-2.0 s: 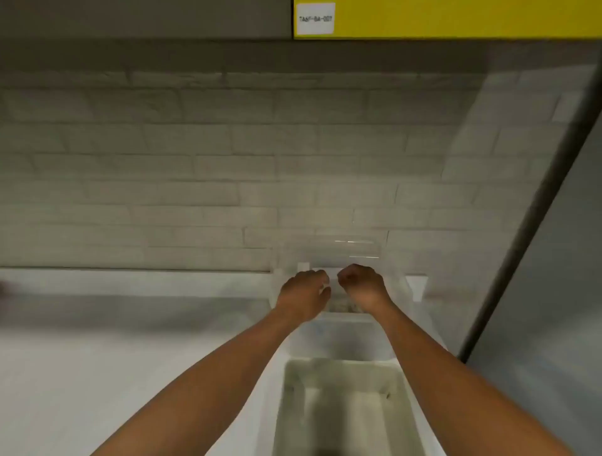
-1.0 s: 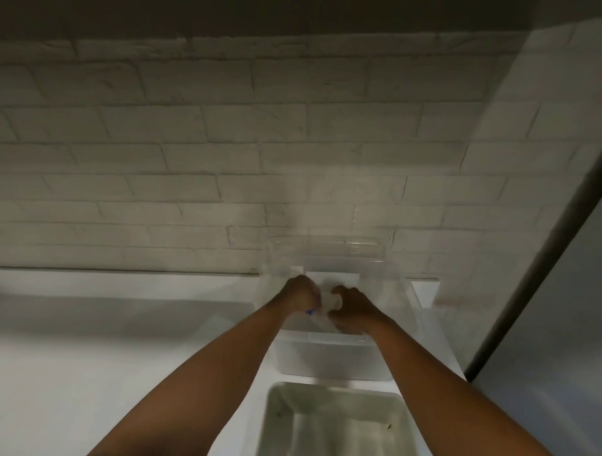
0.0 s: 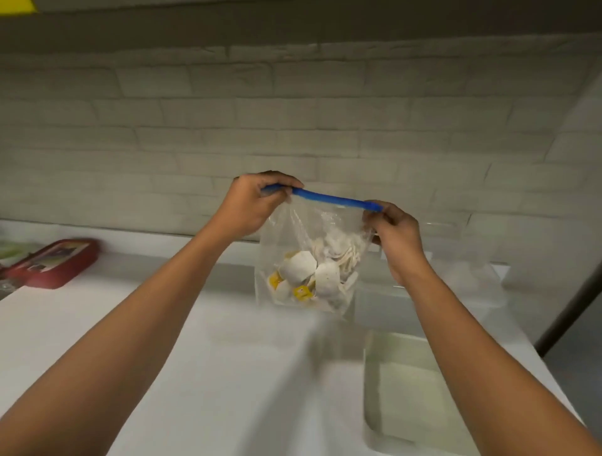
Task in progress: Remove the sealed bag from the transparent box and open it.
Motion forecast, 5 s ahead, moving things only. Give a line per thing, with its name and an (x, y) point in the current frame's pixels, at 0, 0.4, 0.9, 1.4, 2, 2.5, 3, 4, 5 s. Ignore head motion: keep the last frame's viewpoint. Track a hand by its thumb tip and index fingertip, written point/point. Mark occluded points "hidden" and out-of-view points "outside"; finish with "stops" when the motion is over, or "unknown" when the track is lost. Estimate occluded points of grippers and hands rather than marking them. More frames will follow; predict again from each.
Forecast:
clear zip bag with blue seal: (313, 254) (269, 335) (271, 386) (282, 401) (299, 386) (284, 381) (266, 381) (270, 387) (276, 405)
left hand: (286, 193)/(298, 189) (236, 301)/(243, 297) (254, 372)/(267, 354) (305, 381)/(309, 374) (297, 354)/(297, 354) (265, 344)/(257, 319) (258, 371)/(263, 367) (243, 349)/(245, 350) (267, 363)/(260, 376)
right hand: (366, 217)/(363, 206) (315, 305)/(312, 303) (310, 373)/(304, 366) (313, 388)/(309, 386) (353, 374)/(343, 378) (306, 437)/(304, 448) (258, 379)/(265, 367) (302, 365)/(307, 372) (278, 324)/(284, 337)

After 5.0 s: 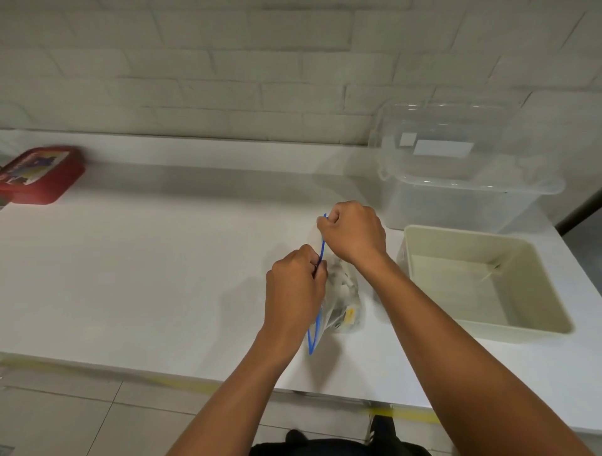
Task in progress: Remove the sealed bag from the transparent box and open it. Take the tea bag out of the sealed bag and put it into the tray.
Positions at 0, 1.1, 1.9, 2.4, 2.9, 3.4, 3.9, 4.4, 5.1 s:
clear zip bag with blue seal: (334, 296) (327, 281) (325, 256) (329, 263) (321, 261) stops
white tea bag: hidden hidden hidden hidden hidden hidden hidden (317, 263) (306, 269)
left hand: (318, 260)/(313, 271) (293, 244)/(293, 248) (283, 258)/(298, 213) (295, 280)/(299, 232) (305, 273)/(297, 236) (302, 267)/(304, 232) (316, 267)/(316, 257) (323, 259)/(321, 255) (301, 266)/(301, 268)
right hand: (325, 220)/(332, 233) (372, 252)/(366, 241) (375, 241)/(354, 215) (367, 270)/(352, 241) (341, 245)/(323, 239) (344, 258)/(337, 247) (342, 250)/(340, 254) (330, 260)/(328, 261) (328, 249)/(328, 259)

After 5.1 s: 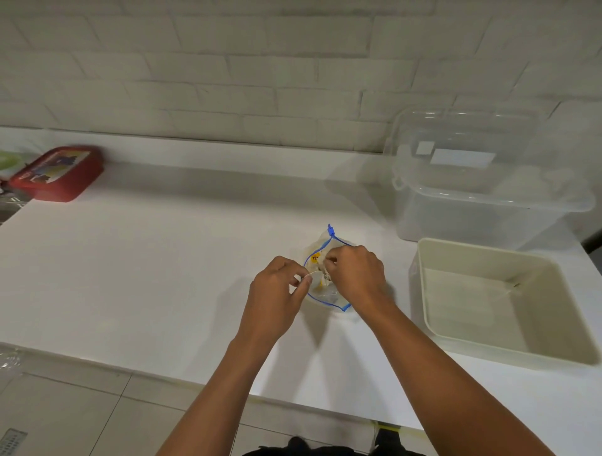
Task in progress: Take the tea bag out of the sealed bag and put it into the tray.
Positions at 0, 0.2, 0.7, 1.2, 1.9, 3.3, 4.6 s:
white tea bag: hidden hidden (349, 245) (342, 248) (331, 253) (426, 279) (417, 268)
white tea bag: (313, 280) (315, 279) (327, 257) (301, 253) (319, 260) (428, 274) (431, 285)
left hand: (308, 277)/(308, 279) (307, 275)/(308, 279) (319, 256)/(317, 263) (296, 248)/(294, 253) (315, 257)/(309, 264) (422, 269)/(428, 269) (424, 275)/(432, 275)
right hand: (337, 259)/(336, 269) (340, 261)/(335, 268) (363, 239)/(360, 246) (334, 247)/(327, 248) (337, 252)/(336, 263) (439, 268)/(425, 263) (429, 266)/(433, 279)

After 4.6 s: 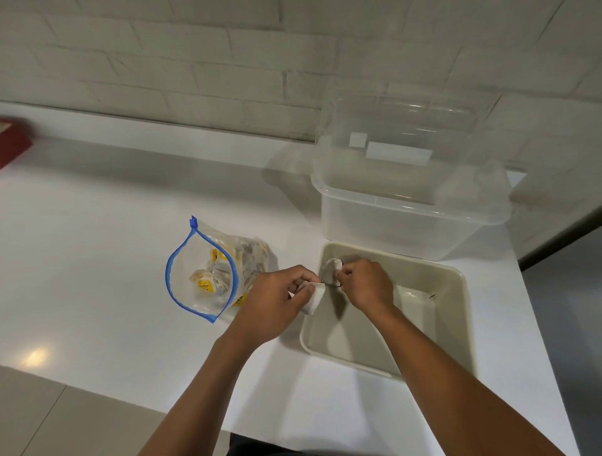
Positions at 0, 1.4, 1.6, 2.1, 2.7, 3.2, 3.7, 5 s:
white tea bag: (313, 297) (353, 277) stops
left hand: (310, 286)/(317, 287) (320, 283)/(311, 256) (321, 282)/(315, 260) (321, 283)/(315, 266) (320, 286)/(314, 270) (314, 280)/(306, 263) (227, 276)/(230, 263) (179, 278)/(181, 259)
right hand: (340, 272)/(342, 285) (360, 284)/(362, 292) (359, 278)/(359, 288) (361, 285)/(365, 296) (359, 283)/(363, 296) (363, 281)/(365, 295) (254, 270)/(246, 277) (207, 261)/(201, 269)

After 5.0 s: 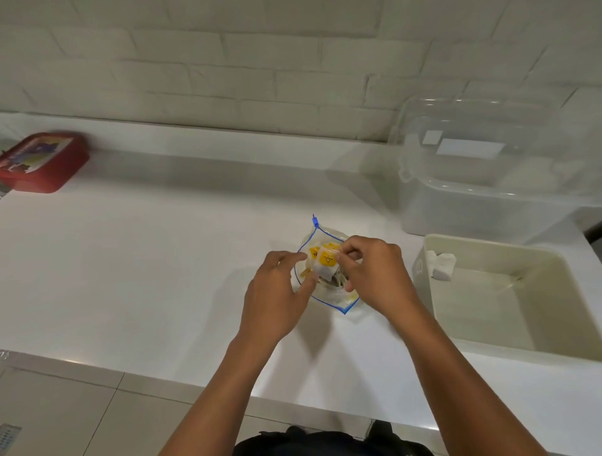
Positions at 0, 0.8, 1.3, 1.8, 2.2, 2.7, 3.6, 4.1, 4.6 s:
tea bag with yellow tag: (326, 261) (338, 255) (342, 258) (342, 268) (343, 274) (345, 276) (391, 262) (515, 264) (528, 271)
tea bag with yellow tag: hidden (316, 265) (318, 269) (315, 267) (324, 268) (324, 259) (346, 255) (442, 245) (466, 258)
left hand: (314, 273)/(308, 255) (303, 259)/(307, 263) (310, 265)/(309, 265) (309, 262)/(313, 258) (321, 262)/(313, 267) (324, 257)/(321, 261) (366, 255)/(369, 240) (437, 242)/(432, 249) (464, 253)/(461, 261)
right hand: (342, 254)/(339, 262) (339, 259)/(340, 266) (354, 256)/(356, 258) (352, 261)/(351, 256) (348, 269)/(341, 251) (343, 268)/(334, 247) (377, 248)/(375, 250) (478, 258)/(479, 259) (490, 266)/(500, 273)

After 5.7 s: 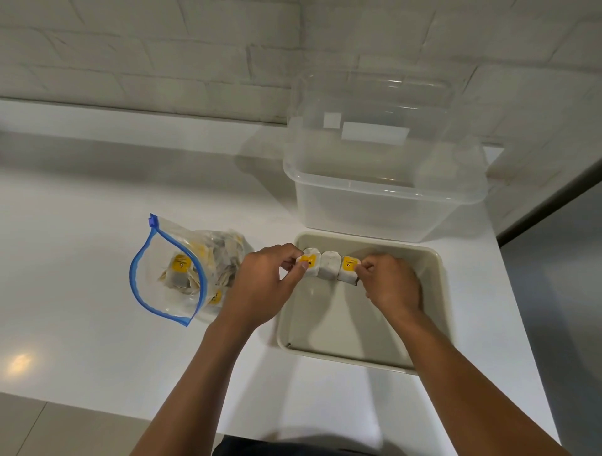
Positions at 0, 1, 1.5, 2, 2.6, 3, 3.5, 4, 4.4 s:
tea bag with yellow tag: (308, 264) (307, 262) (360, 277) (371, 280) (370, 269) (370, 273) (367, 270) (368, 270) hidden
left hand: (306, 260)/(304, 265) (306, 257)/(303, 265) (363, 273)/(358, 272) (307, 262)/(311, 253) (310, 269)/(313, 262) (309, 269)/(312, 263) (309, 269)/(312, 263) (309, 269)/(312, 263) (309, 263)/(313, 258)
right hand: (361, 265)/(361, 275) (368, 260)/(372, 278) (363, 281)/(360, 279) (388, 282)/(389, 294) (383, 272)/(380, 285) (387, 277)/(381, 284) (386, 275)/(380, 281) (389, 277)/(382, 278) (368, 263)/(360, 270)

